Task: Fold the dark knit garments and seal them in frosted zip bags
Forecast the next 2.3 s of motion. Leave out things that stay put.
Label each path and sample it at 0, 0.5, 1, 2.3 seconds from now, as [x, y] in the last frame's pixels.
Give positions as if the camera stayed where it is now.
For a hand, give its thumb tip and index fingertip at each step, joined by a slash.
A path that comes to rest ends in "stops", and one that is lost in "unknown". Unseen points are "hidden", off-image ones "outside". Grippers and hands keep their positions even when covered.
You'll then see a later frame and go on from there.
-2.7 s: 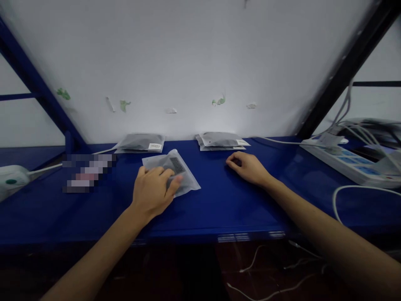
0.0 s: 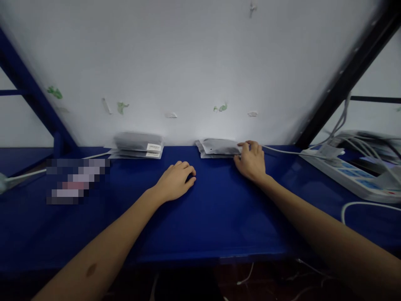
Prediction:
frosted zip bag with dark garment: [221, 145] [207, 151] [200, 188] [188, 183]
left hand: [195, 179]/[195, 178] [192, 169]/[194, 168] [201, 177]/[200, 167] [193, 174]/[189, 165]
right hand: [237, 156]/[240, 148] [222, 162]/[218, 158] [212, 164]/[213, 169] [214, 181]/[219, 188]

